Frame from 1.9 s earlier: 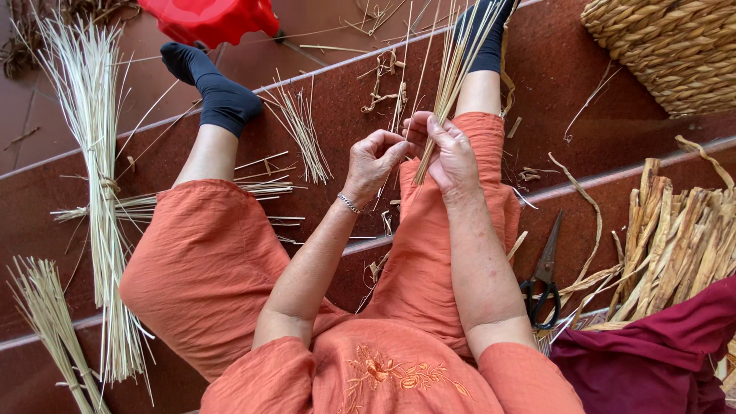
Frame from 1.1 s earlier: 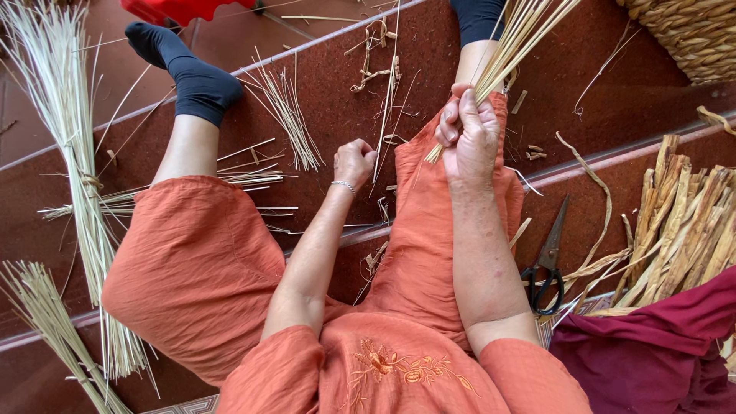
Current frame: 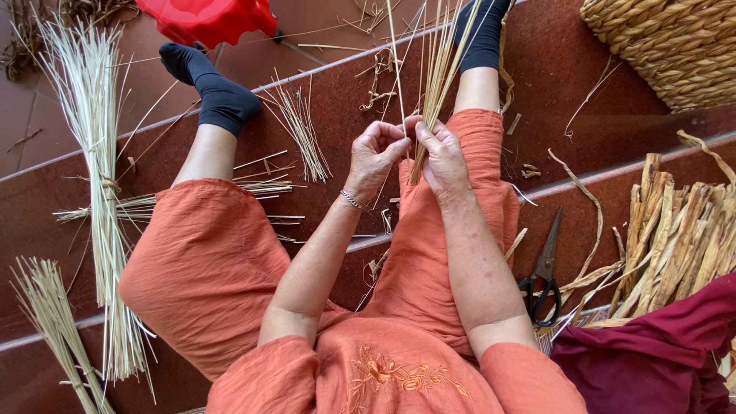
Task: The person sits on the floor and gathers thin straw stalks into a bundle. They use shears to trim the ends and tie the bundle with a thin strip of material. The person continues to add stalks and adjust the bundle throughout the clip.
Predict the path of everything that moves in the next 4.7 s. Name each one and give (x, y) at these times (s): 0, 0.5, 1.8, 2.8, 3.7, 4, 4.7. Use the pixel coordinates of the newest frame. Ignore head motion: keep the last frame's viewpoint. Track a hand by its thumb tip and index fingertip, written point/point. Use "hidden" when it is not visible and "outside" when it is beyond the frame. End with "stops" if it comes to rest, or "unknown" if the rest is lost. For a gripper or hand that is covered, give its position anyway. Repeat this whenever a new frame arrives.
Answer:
long bundle of tan straw stalks: (437, 86) (474, 76) (410, 61) (490, 87) (483, 94) (477, 95) (465, 90)
single thin straw stalk: hidden hidden hidden hidden (381, 147) (375, 149) (367, 128)
left hand: (407, 139)/(401, 136) (389, 132)/(384, 129) (336, 186)/(335, 190) (379, 167)/(373, 165) (369, 183)/(367, 176) (382, 192)/(377, 188) (370, 181)/(368, 183)
right hand: (422, 123)/(412, 119) (441, 118)/(430, 118) (436, 113)/(436, 107) (469, 109)/(459, 112) (465, 111)/(454, 112) (464, 109)/(453, 111) (446, 118)/(434, 124)

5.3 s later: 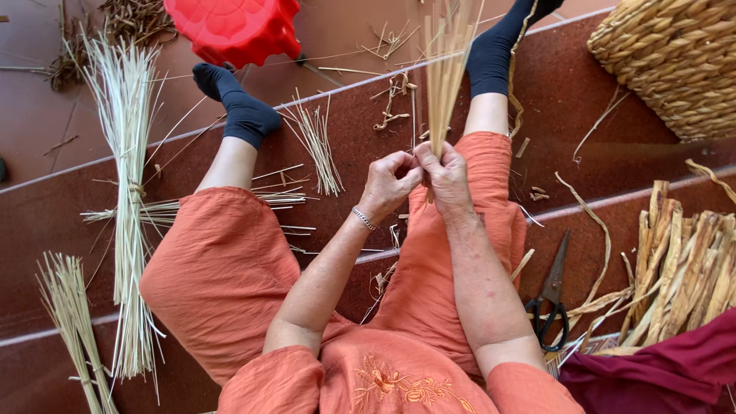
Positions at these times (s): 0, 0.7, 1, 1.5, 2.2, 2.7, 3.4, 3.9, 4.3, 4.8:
long bundle of tan straw stalks: (440, 103) (468, 97) (469, 92) (464, 77) (458, 83) (441, 88) (411, 114) (408, 121) (359, 154) (320, 173)
small bunch of short straw pieces: (316, 147) (316, 147) (316, 147) (317, 132) (307, 140) (266, 104) (190, 333) (176, 366) (186, 391) (186, 391)
left hand: (420, 169)/(417, 169) (327, 169)/(312, 156) (325, 157)/(309, 161) (328, 140)/(318, 144) (320, 139)/(320, 137) (281, 133)/(297, 132) (197, 356)/(199, 353) (192, 371)/(178, 371) (296, 236)/(290, 214) (327, 183)/(345, 189)
right hand: (425, 145)/(421, 150) (440, 129)/(438, 128) (439, 128)/(437, 129) (435, 123)/(432, 124) (435, 122)/(431, 125) (422, 122)/(420, 124) (396, 144)/(395, 146) (398, 153)/(393, 157) (372, 200)/(351, 210) (378, 211)/(349, 231)

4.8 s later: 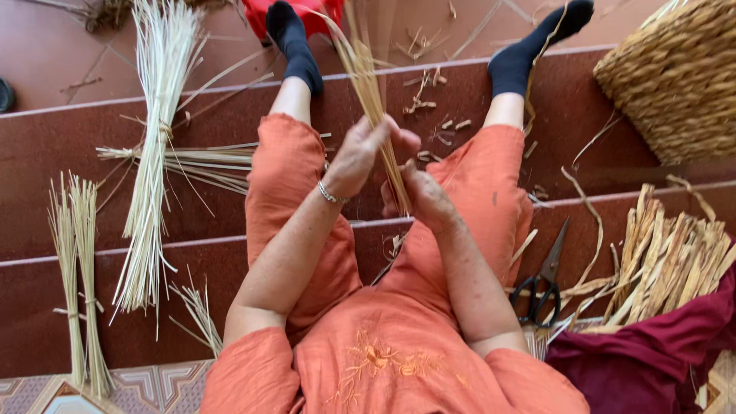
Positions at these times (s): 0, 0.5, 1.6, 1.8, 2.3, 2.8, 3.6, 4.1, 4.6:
long bundle of tan straw stalks: (374, 115) (365, 115) (349, 96) (350, 107) (382, 114) (407, 132) (477, 189) (502, 176) (500, 157)
black-handled shears: (544, 276) (544, 276) (544, 276) (544, 276) (544, 276) (544, 276) (508, 280) (531, 300) (500, 329)
thin dried fibre tying strip: hidden hidden (532, 297) (532, 297) (532, 297) (542, 286) (550, 306) (594, 302) (611, 304)
left hand: (384, 119)/(396, 130) (393, 142)/(403, 142) (358, 144)/(378, 136) (357, 146)/(371, 147) (369, 154)/(386, 156) (394, 170)/(404, 174) (449, 235)/(444, 238) (481, 219)/(477, 220) (486, 209)/(483, 211)
right hand: (415, 161)/(383, 179) (442, 157)/(399, 142) (367, 192)/(358, 199) (359, 196)/(348, 209) (519, 269)/(518, 272) (495, 277)/(496, 278) (482, 290)/(501, 295) (524, 313)/(527, 292) (476, 342)/(511, 328)

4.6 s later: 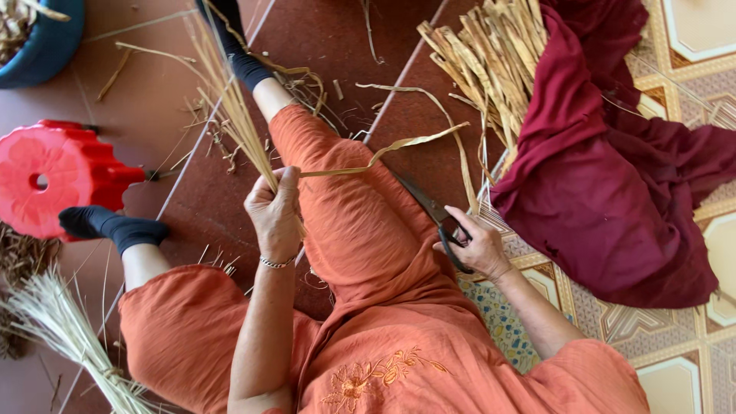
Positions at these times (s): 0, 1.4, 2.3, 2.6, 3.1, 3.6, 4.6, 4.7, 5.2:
long bundle of tan straw stalks: (247, 132) (413, 160) (418, 147) (414, 161) (359, 156) (346, 165) (315, 154) (324, 159) (241, 168)
thin dried fibre tying strip: (385, 153) (428, 183) (451, 156) (504, 148) (428, 146) (425, 117) (388, 109) (388, 124) (360, 98)
pair of pale straw stalks: hidden hidden hidden hidden (493, 154) (490, 146) (447, 195) (436, 157) (266, 169)
left hand: (291, 171)/(296, 173) (407, 199)/(414, 196) (428, 197)/(438, 164) (406, 217)/(414, 223) (354, 207)/(356, 208) (345, 212)/(348, 214) (334, 193)/(333, 200) (339, 204)/(340, 210) (275, 199)/(281, 192)
right hand: (438, 243)/(448, 204) (440, 201)/(441, 196) (503, 106)/(486, 122) (658, 76)/(632, 89) (505, 162)/(500, 174) (484, 168)/(498, 164) (478, 249)/(474, 242) (465, 239)/(461, 231) (306, 201)/(303, 194)

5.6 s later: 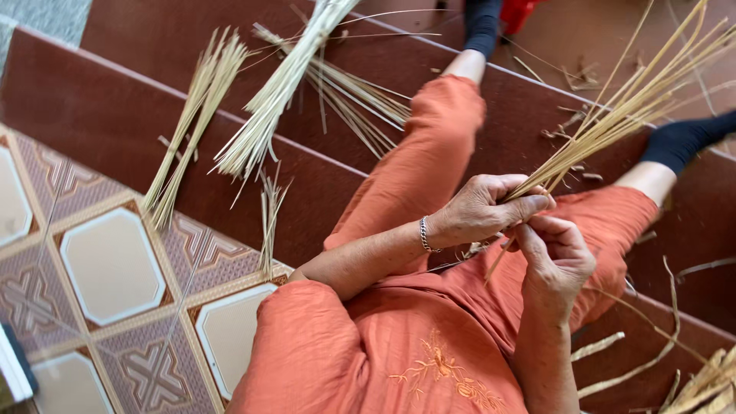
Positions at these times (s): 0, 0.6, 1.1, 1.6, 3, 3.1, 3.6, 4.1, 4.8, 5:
long bundle of tan straw stalks: (581, 147) (189, 112) (190, 123) (122, 124) (200, 150) (204, 148) (293, 76) (424, 71) (483, 94) (492, 99)
left hand: (540, 203)/(550, 205) (207, 146)/(207, 149) (191, 163)/(185, 162) (142, 146)/(146, 152) (229, 173)/(229, 175) (232, 170)/(234, 173) (317, 90)/(325, 91) (447, 121)/(457, 112) (493, 130)/(503, 134) (499, 134)/(507, 144)
right hand: (525, 227)/(532, 219) (485, 196)/(479, 198) (494, 204)/(488, 205) (545, 229)/(539, 236) (471, 224)/(464, 229) (469, 225)/(462, 228) (407, 210)/(404, 197) (448, 191)/(446, 186) (490, 212)/(485, 213) (549, 214)/(513, 195)

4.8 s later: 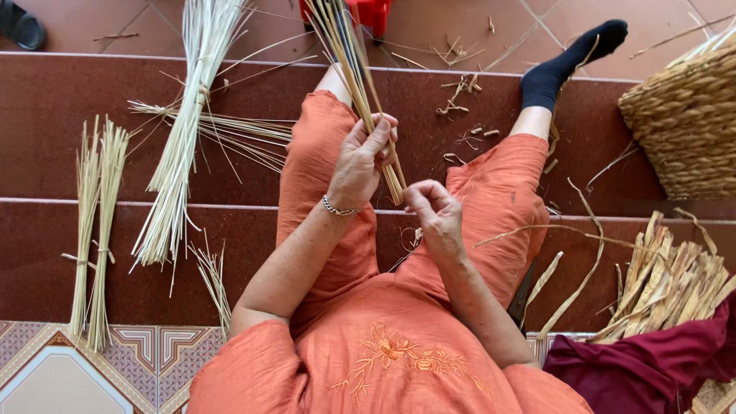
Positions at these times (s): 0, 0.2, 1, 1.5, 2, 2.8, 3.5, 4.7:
long bundle of tan straw stalks: (361, 98) (369, 100) (364, 107) (464, 197) (476, 206) (479, 204) (479, 188) (501, 132)
black-handled shears: (521, 299) (521, 299) (521, 299) (521, 299) (515, 341) (573, 352) (553, 320) (548, 299)
thin dried fibre tying strip: (563, 228) (563, 228) (563, 228) (563, 228) (570, 250) (584, 259) (512, 222) (496, 171)
left hand: (382, 124)/(391, 124) (387, 126)/(398, 131) (391, 143)/(403, 139) (451, 236)/(443, 242) (465, 250)/(461, 252) (466, 249)/(470, 256) (465, 235)/(471, 244) (449, 162)/(465, 170)
right hand: (411, 192)/(408, 194) (458, 174)/(425, 170) (459, 194)/(420, 185) (510, 341)/(508, 341) (474, 357)/(490, 351) (563, 382)/(509, 325) (518, 319)/(541, 313) (505, 179)/(502, 174)

